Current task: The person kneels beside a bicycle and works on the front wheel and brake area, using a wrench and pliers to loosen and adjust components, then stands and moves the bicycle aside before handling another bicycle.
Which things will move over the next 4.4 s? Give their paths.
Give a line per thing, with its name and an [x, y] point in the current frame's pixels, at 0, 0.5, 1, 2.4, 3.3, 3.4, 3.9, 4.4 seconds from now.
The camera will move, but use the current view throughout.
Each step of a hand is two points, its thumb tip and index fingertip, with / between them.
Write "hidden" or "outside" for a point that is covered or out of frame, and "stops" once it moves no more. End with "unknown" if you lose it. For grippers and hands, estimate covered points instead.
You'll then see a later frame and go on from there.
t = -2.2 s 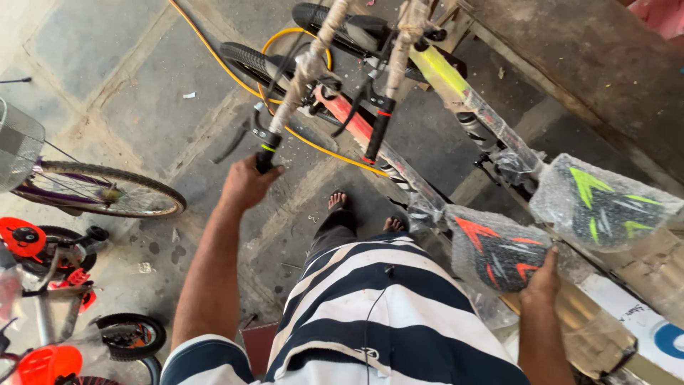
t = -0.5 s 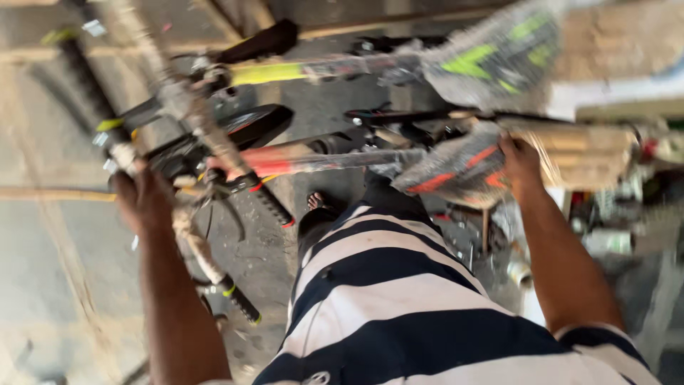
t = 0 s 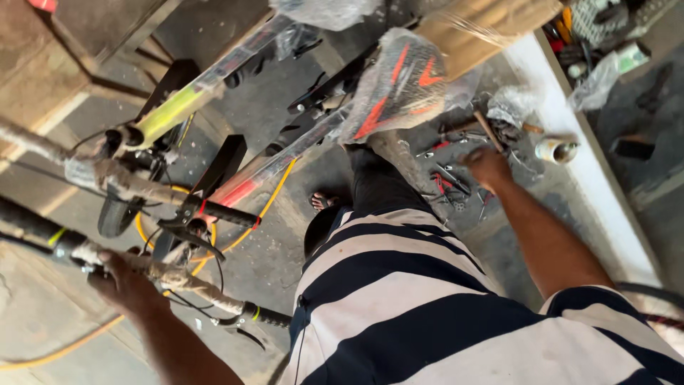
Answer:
left hand: [104, 256]/[104, 258] [137, 276]/[88, 304] [352, 271]/[337, 269] [364, 384]/[366, 384] outside outside outside outside
right hand: [461, 155]/[470, 157] [463, 179]/[473, 178] [465, 140]/[456, 136] [232, 337]/[221, 327] outside outside outside outside

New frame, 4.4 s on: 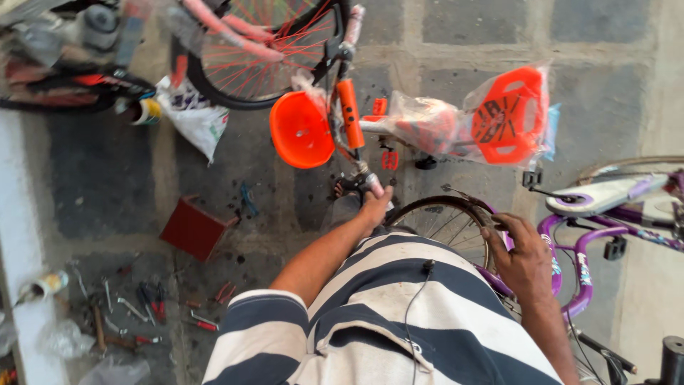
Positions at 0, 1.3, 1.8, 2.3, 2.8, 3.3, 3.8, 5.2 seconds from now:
small orange children's bicycle: [395, 126] [438, 102] [517, 43] outside outside outside outside outside
left hand: [394, 182]/[381, 191] [376, 121]/[362, 127] outside [498, 26]/outside outside outside outside [473, 54]/[480, 40]
right hand: [483, 231]/[495, 216] [609, 69]/[615, 78] outside [597, 21]/[581, 22] outside outside/[455, 12] [442, 110]/[444, 128] [525, 316]/[522, 331]

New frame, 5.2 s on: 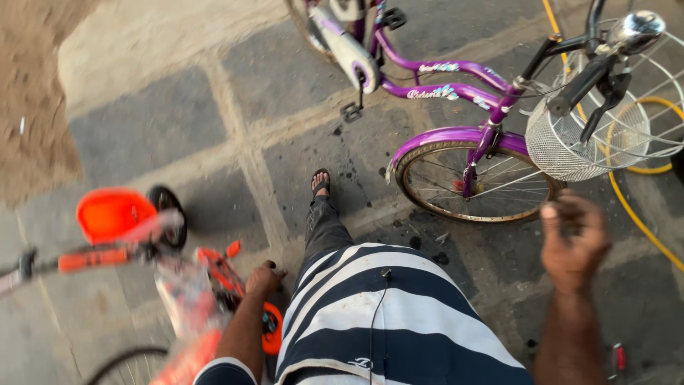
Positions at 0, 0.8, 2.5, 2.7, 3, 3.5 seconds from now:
purple bicycle with white wire basket: [417, 80] [417, 80] [427, 102] [435, 122] [462, 151] [491, 187]
left hand: [292, 267]/[275, 259] [278, 102]/[267, 94] outside [394, 19]/[376, 22] [426, 62]/[406, 62] [467, 110]/[447, 104]
right hand: [547, 208]/[563, 203] [547, 111]/[578, 120] unknown

